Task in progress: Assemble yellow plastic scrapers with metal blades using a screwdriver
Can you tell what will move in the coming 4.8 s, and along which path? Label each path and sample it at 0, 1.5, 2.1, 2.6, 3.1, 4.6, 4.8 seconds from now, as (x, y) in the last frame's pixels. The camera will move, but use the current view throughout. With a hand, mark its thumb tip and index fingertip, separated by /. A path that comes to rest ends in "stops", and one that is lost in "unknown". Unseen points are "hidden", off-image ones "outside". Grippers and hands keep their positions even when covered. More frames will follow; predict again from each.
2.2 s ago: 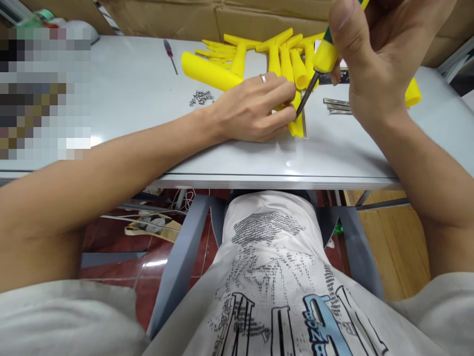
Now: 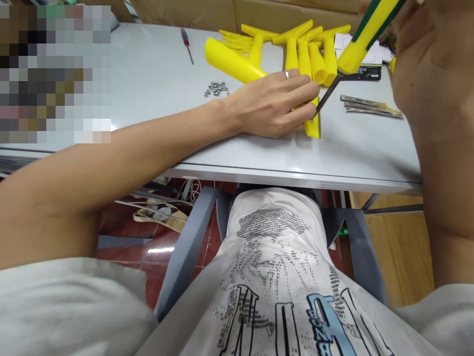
green and yellow screwdriver: hidden hidden hidden (418, 0) (366, 91) (378, 34) (371, 41)
yellow plastic scraper with metal blade: (263, 80) (257, 82) (259, 80) (268, 108) (268, 77) (265, 120) (264, 121)
left hand: (304, 115)/(301, 120) (297, 122)/(299, 117) (302, 122)/(301, 118) (303, 122)/(301, 134) (304, 96)/(301, 101) (296, 111)/(293, 96) (300, 114)/(296, 99)

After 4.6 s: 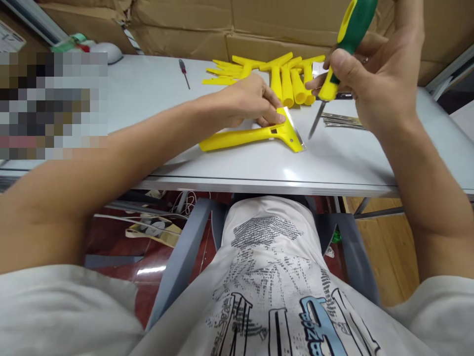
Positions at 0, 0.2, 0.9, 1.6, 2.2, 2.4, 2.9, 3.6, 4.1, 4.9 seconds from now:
green and yellow screwdriver: (337, 69) (330, 76) (317, 88) (315, 88) (316, 85) (315, 86) (312, 88) (311, 87) (315, 85) hidden
left hand: (283, 126)/(280, 113) (287, 129)/(282, 116) (290, 131)/(282, 117) (289, 129)/(285, 117) (288, 128)/(285, 120) (286, 128)/(286, 119) (288, 129)/(285, 118) (269, 139)/(282, 130) (267, 139)/(279, 130) (270, 141)/(277, 135)
right hand: (306, 84)/outside (298, 81)/(361, 6) (302, 72)/(341, 37) (294, 73)/(331, 22) (311, 88)/outside unknown

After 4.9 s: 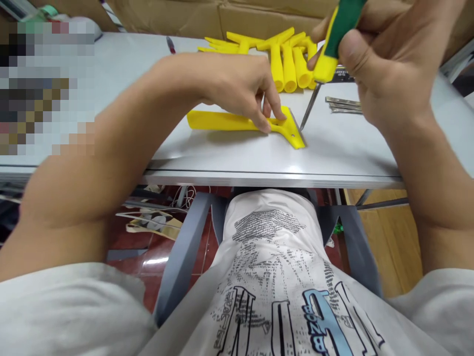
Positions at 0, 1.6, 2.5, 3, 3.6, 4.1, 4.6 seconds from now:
left hand: (270, 130)/(277, 124) (278, 133)/(279, 123) (280, 138)/(283, 125) (273, 129)/(276, 120) (273, 131)/(276, 122) (275, 128)/(276, 120) (276, 132)/(273, 123)

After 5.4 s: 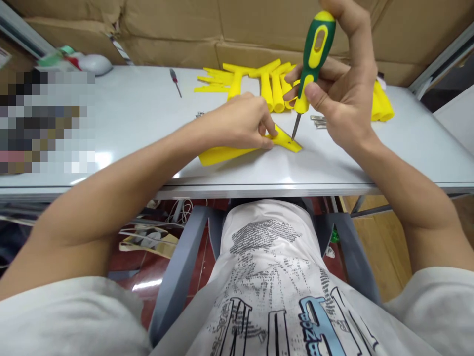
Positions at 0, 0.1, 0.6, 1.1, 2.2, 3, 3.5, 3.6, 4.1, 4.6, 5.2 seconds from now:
green and yellow screwdriver: (309, 77) (340, 41) (316, 133) (313, 134) stops
small metal screw: hidden hidden hidden hidden hidden hidden (288, 99) (287, 105) (288, 103) (296, 91) (291, 98)
left hand: (269, 145)/(273, 140) (269, 146)/(273, 141) (250, 119)/(253, 119) unknown
right hand: (296, 78)/(312, 9) (312, 63)/outside (308, 135)/(293, 118) (298, 128)/(288, 113) (291, 100)/(303, 103) (287, 102)/(301, 106) (272, 119)/(275, 99) (272, 123)/(273, 100) (275, 102)/(284, 101) (279, 81)/(299, 96) (271, 101)/(292, 104)

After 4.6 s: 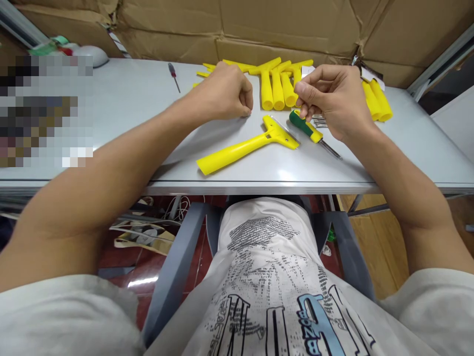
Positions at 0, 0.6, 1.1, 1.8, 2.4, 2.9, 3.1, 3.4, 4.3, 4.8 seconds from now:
yellow plastic scraper with metal blade: (250, 145) (250, 147) (252, 137) (254, 138) (252, 136) (251, 137) (251, 134) (252, 128) (260, 122) (261, 121)
small metal screw: (295, 88) (291, 95) (289, 94) hidden hidden hidden hidden (281, 108) (294, 89) (292, 89)
left hand: (243, 110)/(247, 110) (281, 131)/(274, 114) (309, 111)/(286, 99) (309, 103)/(285, 98) (300, 106)/(285, 99) (294, 109)/(286, 101) (306, 105)/(283, 99) (305, 101)/(281, 96) (313, 123)/(292, 115) (323, 109)/(283, 115)
right hand: (279, 76)/(299, 93) (271, 97)/(292, 101) (278, 82)/(293, 97) (264, 98)/(287, 108) (268, 105)/(290, 91) (270, 103)/(290, 92) (266, 103)/(290, 89) (270, 105)/(288, 105) (282, 87)/(299, 94) (275, 85)/(296, 95)

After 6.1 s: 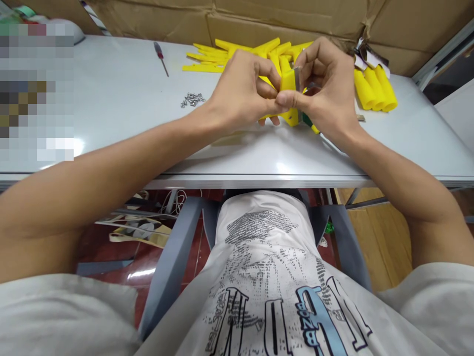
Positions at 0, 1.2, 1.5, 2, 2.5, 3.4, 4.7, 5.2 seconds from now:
yellow plastic scraper with metal blade: (263, 107) (263, 112) (262, 112) (259, 112) (257, 112) (236, 120) (252, 89) (208, 45)
small metal screw: hidden hidden hidden (285, 95) (284, 93) hidden (258, 134) (255, 132)
left hand: (308, 117)/(283, 104) (292, 112)/(279, 100) (285, 113)/(280, 101) (279, 112)/(281, 99) (279, 107)/(278, 100) (242, 102)/(246, 104) (278, 109)/(280, 93) (256, 62)/(254, 45)
right hand: (268, 80)/(300, 76) (278, 116)/(290, 80) (274, 105)/(290, 85) (274, 103)/(290, 93) (275, 99)/(292, 90) (276, 124)/(281, 122) (275, 107)/(289, 102) (260, 131)/(256, 130)

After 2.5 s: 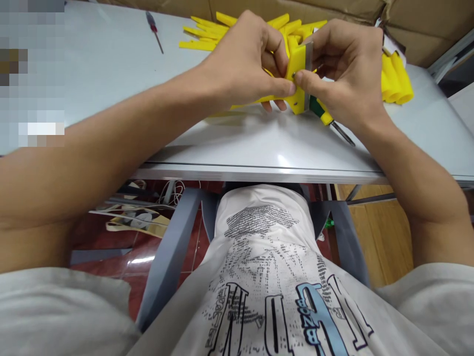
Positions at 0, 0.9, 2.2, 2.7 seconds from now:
yellow plastic scraper with metal blade: (263, 98) (239, 106) (258, 70) (209, 14)
small metal screw: (294, 76) hidden (262, 123) (259, 121)
left hand: (287, 93)/(288, 85) (246, 87)/(250, 89) (286, 95)/(288, 78) (264, 37)/(261, 19)
right hand: (284, 82)/(303, 74) (281, 113)/(288, 111) (283, 93)/(299, 88) (265, 120)/(260, 119)

